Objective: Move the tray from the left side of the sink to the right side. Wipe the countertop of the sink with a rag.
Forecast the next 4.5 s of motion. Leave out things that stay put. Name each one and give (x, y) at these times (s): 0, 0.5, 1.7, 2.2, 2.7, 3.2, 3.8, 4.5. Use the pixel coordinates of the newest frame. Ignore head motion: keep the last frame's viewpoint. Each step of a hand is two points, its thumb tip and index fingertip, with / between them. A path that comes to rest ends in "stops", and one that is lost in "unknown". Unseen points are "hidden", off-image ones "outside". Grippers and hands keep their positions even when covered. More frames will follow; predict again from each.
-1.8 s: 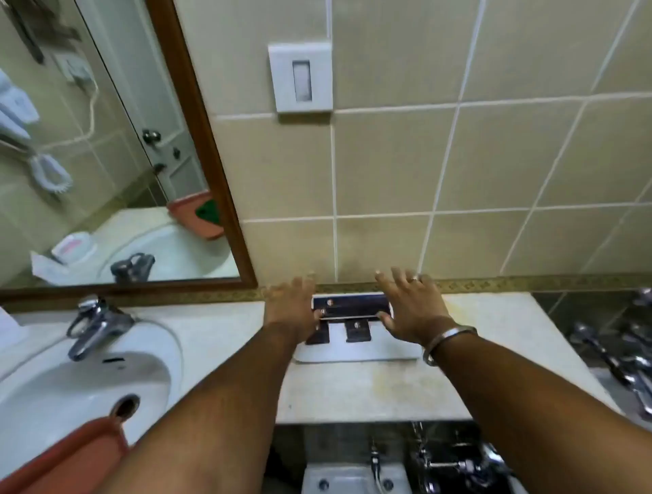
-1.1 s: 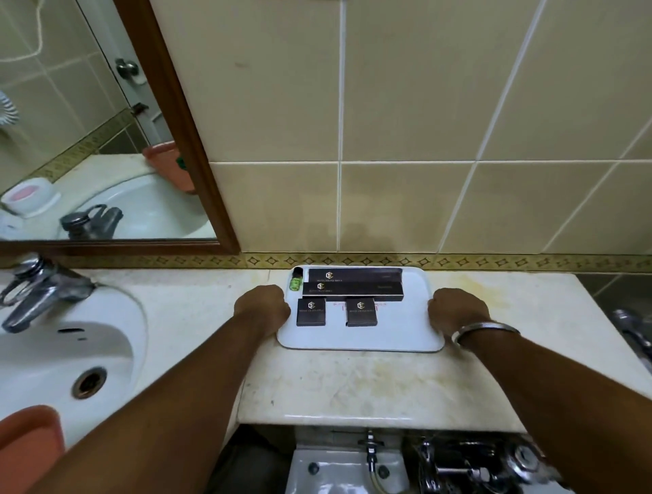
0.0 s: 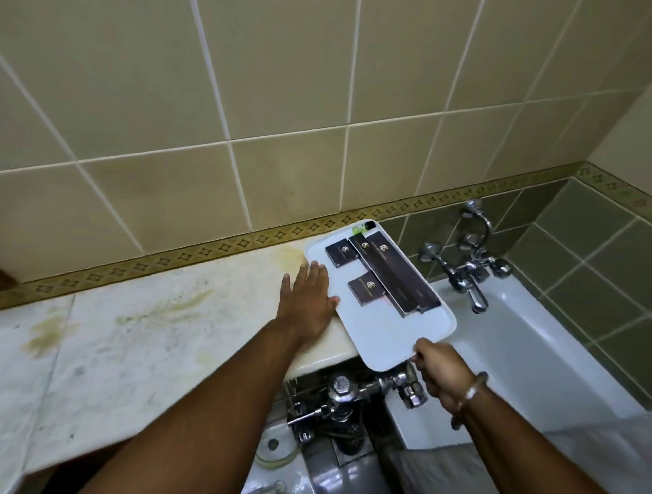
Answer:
white tray with toiletries: (380, 293) (374, 285) hidden hidden (342, 268) stops
green rag: hidden hidden outside outside (236, 321) (252, 320) (220, 318) (155, 321)
left hand: (335, 293)/(322, 264) (347, 298)/(327, 270) outside outside outside (8, 378)/outside (6, 378)/outside outside
right hand: (418, 350)/(423, 360) (402, 328)/(397, 349) outside outside (249, 341)/(264, 327) (231, 304)/(255, 277) (207, 324)/(198, 300) (132, 324)/(132, 293)

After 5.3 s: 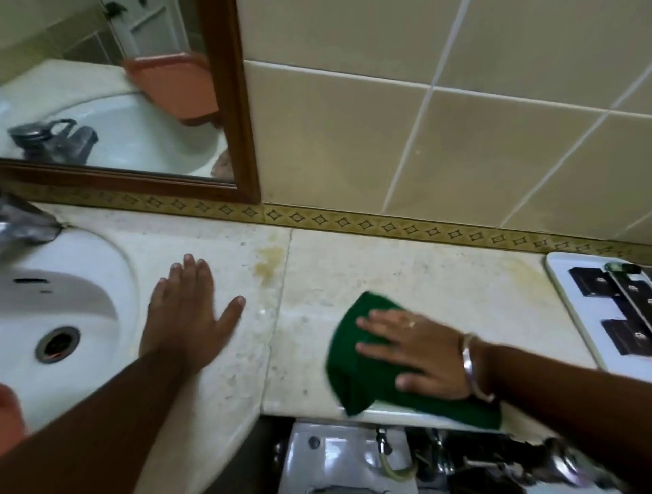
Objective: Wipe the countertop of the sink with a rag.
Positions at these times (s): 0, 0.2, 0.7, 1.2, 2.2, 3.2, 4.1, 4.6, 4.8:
green rag: (395, 362) (345, 285) (280, 271) (315, 279) (304, 284) (456, 380) (518, 355) (499, 332) (472, 296)
left hand: (238, 296)/(199, 263) (236, 296)/(197, 260) (200, 241)/(177, 216) (197, 240)/(178, 214) (195, 239)/(181, 214) (200, 243)/(188, 219) (404, 285)/(393, 250) stops
right hand: (388, 376)/(354, 337) (329, 277)/(324, 242) (263, 275)/(248, 245) (306, 286)/(282, 258) (288, 288)/(268, 256) (438, 381)/(429, 331) (501, 349)/(509, 305) (485, 314)/(502, 281) (455, 279)/(470, 249)

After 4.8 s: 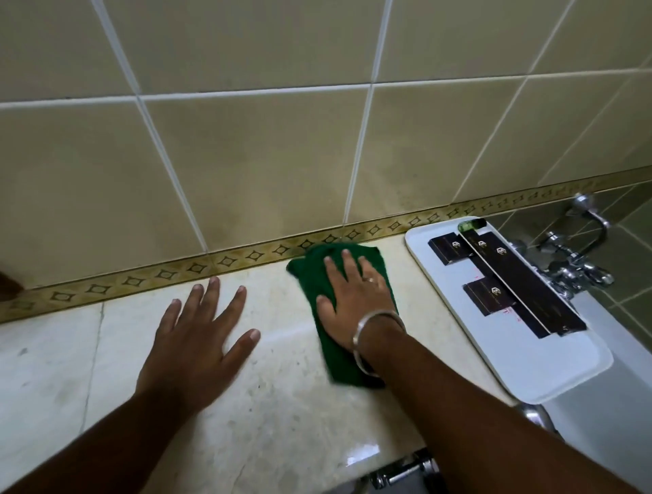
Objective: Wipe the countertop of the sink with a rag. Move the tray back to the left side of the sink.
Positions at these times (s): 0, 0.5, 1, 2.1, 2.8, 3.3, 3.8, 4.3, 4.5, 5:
white tray with toiletries: (504, 304) (504, 304) (504, 304) (504, 304) (504, 304) (504, 304) (515, 309) (513, 316) (427, 324) (270, 345)
green rag: (342, 306) (327, 324) (348, 294) (255, 341) (54, 401) (7, 394) outside outside stops
left hand: (251, 329)/(241, 283) (253, 330)/(241, 284) (244, 323)/(240, 284) (211, 343)/(210, 301) outside outside (439, 254)/(406, 254) (390, 291)/(400, 310) (308, 359)/(325, 379) (173, 454)/(188, 467)
right hand: (319, 295)/(330, 254) (305, 327)/(300, 279) (327, 296)/(324, 254) (271, 370)/(261, 317) (23, 390)/(27, 347) (52, 395)/(39, 324) (520, 370)/(519, 419) (589, 397)/(600, 433) (536, 362)/(555, 389) (381, 332)/(377, 330)

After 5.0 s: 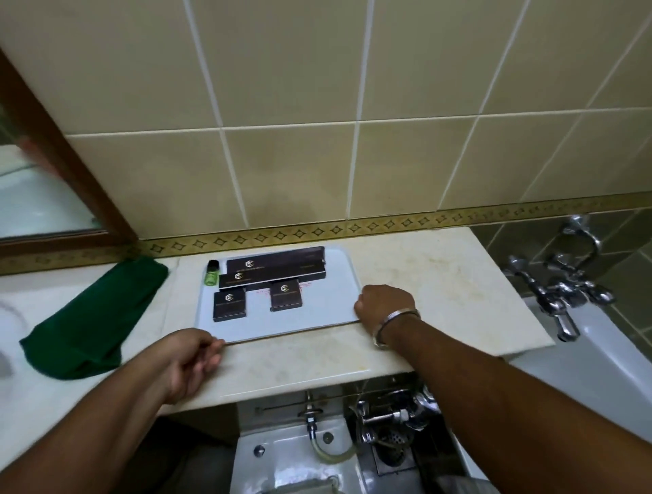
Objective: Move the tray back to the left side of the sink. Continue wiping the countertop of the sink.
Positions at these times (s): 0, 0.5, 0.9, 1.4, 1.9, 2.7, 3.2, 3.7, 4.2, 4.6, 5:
white tray with toiletries: (280, 292) (273, 282) stops
green rag: (94, 320) (94, 320) (110, 318) (132, 311) (456, 315) (421, 265) (428, 266) (436, 255) (431, 257) (453, 259) (436, 325)
left hand: (212, 345)/(220, 348) (208, 323)/(214, 331) (86, 320)/(31, 329) (76, 330)/(86, 331) (387, 299)/(367, 280) (395, 362)/(374, 315) (395, 362)/(372, 316) (395, 363)/(372, 315) (398, 359)/(372, 311) (397, 361)/(371, 312) (402, 368)/(372, 302)
right hand: (363, 297)/(363, 299) (354, 291)/(360, 286) (121, 271)/(156, 267) (162, 289)/(176, 285) (510, 315)/(542, 316) (400, 269)/(400, 243) (410, 272)/(409, 244) (421, 264)/(418, 240) (413, 263)/(410, 239) (446, 265)/(443, 244) (420, 347)/(401, 316)

